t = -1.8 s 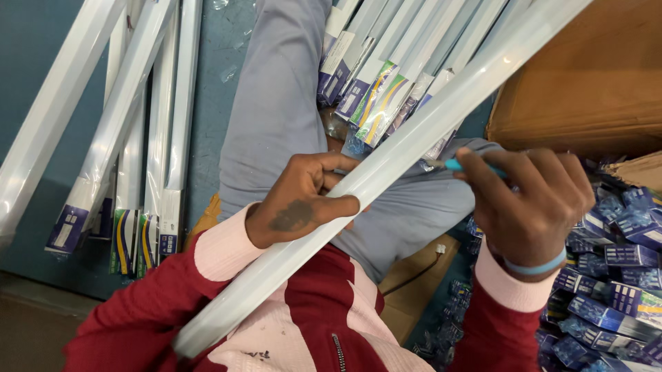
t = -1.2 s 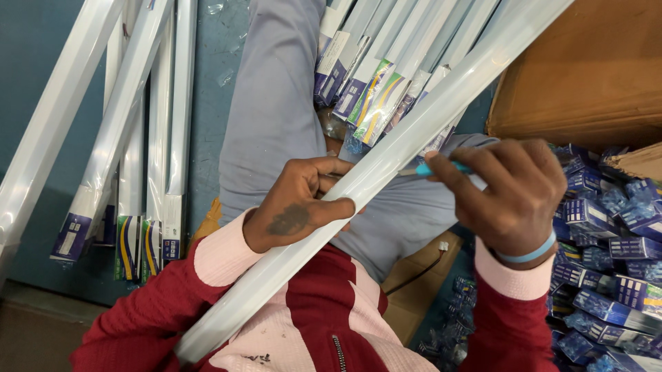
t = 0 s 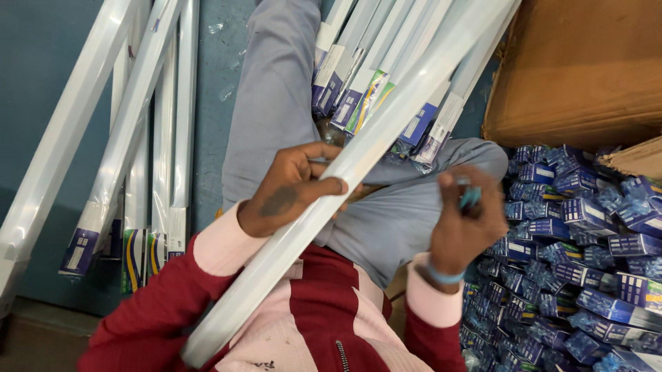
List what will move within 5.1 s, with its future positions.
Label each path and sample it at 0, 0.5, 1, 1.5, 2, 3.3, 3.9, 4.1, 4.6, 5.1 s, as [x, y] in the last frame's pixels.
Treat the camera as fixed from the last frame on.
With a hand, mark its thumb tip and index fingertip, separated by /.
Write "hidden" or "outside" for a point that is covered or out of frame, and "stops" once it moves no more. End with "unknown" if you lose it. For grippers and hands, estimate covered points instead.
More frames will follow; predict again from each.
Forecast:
blue utility knife: [469, 196] [381, 194] [390, 205] [409, 170] [440, 174] [413, 179] [379, 168] [389, 172] [377, 185] [422, 185]
wrapped white tube light: [357, 160] [371, 138] [371, 150] [376, 166] [375, 170] [382, 173] [365, 178] [363, 182] [352, 207] [393, 182]
left hand: [346, 187]/[355, 163] [363, 172]/[364, 131] [352, 217]/[351, 166] [353, 184]/[357, 184] [359, 188]/[360, 186] [367, 198]/[362, 199] [362, 205]/[341, 205] [358, 208]/[342, 210] [361, 208]/[353, 187] [371, 186]/[364, 187]
right hand: [438, 176]/[455, 169] [364, 178]/[355, 156] [403, 180]/[364, 176] [390, 164]/[382, 165] [415, 169]/[416, 158] [389, 182]/[411, 155] [385, 162]/[383, 153] [382, 176]/[372, 166] [370, 179]/[363, 175] [423, 162]/[439, 143]

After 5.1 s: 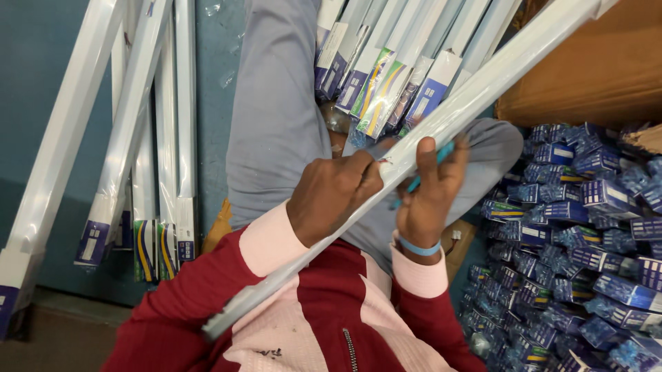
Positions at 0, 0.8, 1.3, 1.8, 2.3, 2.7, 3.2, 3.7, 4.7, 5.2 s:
blue utility knife: [429, 167] [426, 170] [416, 174] [440, 92] [368, 134] [386, 65] [384, 75] [372, 92] [457, 175] [416, 125]
wrapped white tube light: [398, 165] [406, 158] [419, 158] [419, 100] [388, 32] [402, 10] outside outside outside outside
wrapped white tube light: [70, 109] [70, 109] [70, 109] [70, 109] [70, 109] [70, 109] [70, 109] [70, 109] [117, 63] [211, 100]
left hand: [375, 171]/[368, 171] [391, 172]/[387, 152] [374, 161]/[374, 152] [336, 190]/[326, 124] [335, 128]/[343, 109] [378, 70]/[359, 5] [353, 117]/[345, 103] [347, 120]/[334, 77] [130, 84]/[97, 53] [244, 156]/[211, 151]
right hand: [429, 143]/[447, 122] [427, 139]/[415, 113] [413, 141]/[401, 116] [444, 45]/[419, 49] [344, 143]/[333, 127] [368, 52]/[364, 46] [357, 73]/[361, 67] [348, 83]/[349, 80] [448, 166]/[450, 155] [389, 113]/[385, 103]

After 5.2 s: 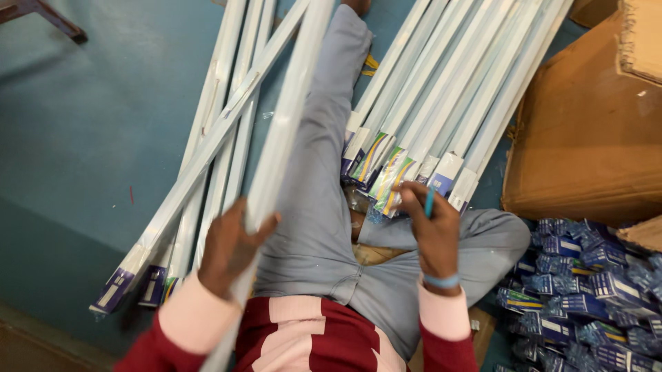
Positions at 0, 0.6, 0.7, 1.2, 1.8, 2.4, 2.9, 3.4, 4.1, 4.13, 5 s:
blue utility knife: [428, 204] [389, 225] [382, 229] [439, 194] [431, 247] [411, 247] [415, 251] [417, 254] [451, 229] [451, 229] [455, 238]
wrapped white tube light: [269, 176] [385, 200] [397, 197] [365, 192] [373, 205] [374, 219] [380, 225] [391, 231] [401, 235] [401, 235] [395, 237]
left hand: [278, 218]/[252, 211] [381, 238]/[358, 198] [387, 242]/[366, 200] [363, 196]/[372, 170] [356, 256]/[359, 210] [368, 237]/[376, 206] [379, 241]/[384, 211] [389, 252]/[395, 222] [391, 255]/[399, 225] stops
right hand: [405, 192]/[403, 183] [400, 186]/[381, 152] [408, 177]/[393, 144] [440, 187]/[434, 175] [412, 236]/[421, 227] [404, 243]/[409, 226] [406, 245]/[412, 228] [410, 251]/[417, 235] [444, 226]/[454, 210] [444, 226]/[454, 210] [443, 237]/[433, 230]

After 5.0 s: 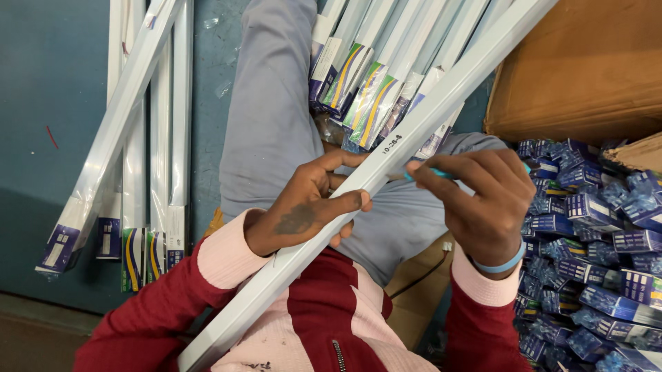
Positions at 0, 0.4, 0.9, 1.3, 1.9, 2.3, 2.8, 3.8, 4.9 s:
blue utility knife: [440, 174] [448, 160] [479, 143] [442, 177] [487, 147] [421, 186] [405, 201] [411, 131] [400, 147]
wrapped white tube light: [367, 178] [368, 176] [370, 179] [370, 175] [369, 179] [369, 176] [366, 178] [360, 123] [350, 130]
left hand: [366, 201]/[377, 162] [366, 202]/[376, 163] [366, 199]/[373, 166] [367, 195]/[377, 163] [367, 200]/[374, 167] [363, 197]/[373, 168] [366, 199]/[375, 163] [354, 166]/[337, 97] [341, 178]/[337, 151]
right hand: [426, 174]/[415, 166] [429, 155]/[404, 160] [453, 138]/[439, 144] [424, 181]/[409, 177] [457, 136]/[452, 146] [386, 181]/[424, 145] [391, 185]/[393, 178] [391, 105]/[386, 92] [389, 150]/[400, 126]

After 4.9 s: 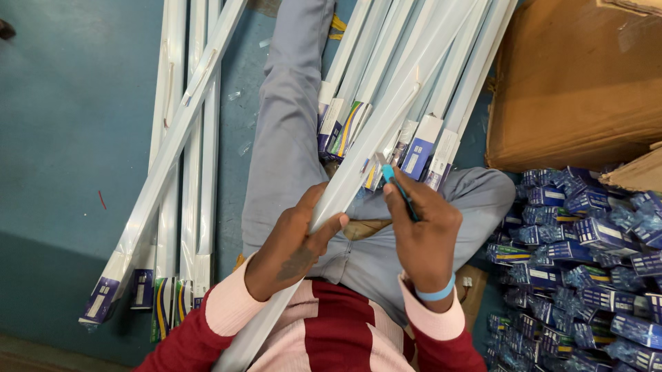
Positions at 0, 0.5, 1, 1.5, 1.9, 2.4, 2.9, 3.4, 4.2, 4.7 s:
blue utility knife: [397, 186] [388, 210] [410, 189] [404, 185] [401, 179] [405, 165] [404, 129] [427, 181] [444, 197] [447, 199]
wrapped white tube light: [352, 174] [358, 180] [361, 196] [358, 191] [355, 190] [372, 172] [335, 108] [367, 68] [386, 22] [360, 25]
wrapped white tube light: [174, 143] [174, 143] [174, 143] [174, 143] [174, 143] [174, 143] [174, 143] [174, 143] [174, 143] [250, 15]
left hand: [346, 218]/[341, 192] [349, 221]/[346, 198] [353, 223]/[354, 225] [354, 199]/[347, 194] [344, 180]/[337, 176] [353, 175]/[337, 171] [330, 152]/[334, 133] [368, 115]/[349, 94] [355, 87]/[344, 70] [325, 76]/[313, 56]
right hand: [388, 190]/[396, 168] [380, 211]/[388, 191] [409, 174]/[403, 162] [383, 171]/[374, 168] [372, 171]/[377, 154] [377, 152]/[379, 146] [369, 119]/[381, 98] [399, 168]/[394, 160] [419, 185]/[415, 178] [426, 196]/[425, 184]

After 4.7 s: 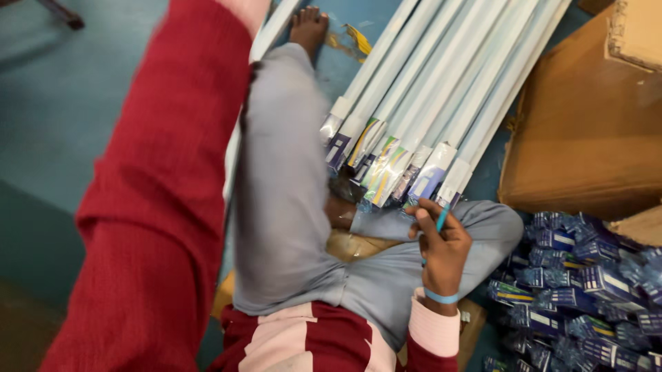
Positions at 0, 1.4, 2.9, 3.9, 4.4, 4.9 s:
blue utility knife: [441, 220] [415, 196] [359, 219] [328, 203] [332, 207] [376, 179]
wrapped white tube light: [271, 31] [310, 198] [321, 153] [314, 152] [313, 149] [326, 148]
left hand: [339, 94]/[330, 74] [289, 265]/[288, 209] [291, 183]/[291, 146] [305, 175]/[313, 140] [305, 176]/[312, 139] [303, 177]/[315, 144]
right hand: [421, 215]/[420, 203] [385, 165]/[383, 150] [349, 222]/[359, 197] [319, 199]/[325, 176] [327, 207]/[332, 184] [368, 178]/[377, 153]

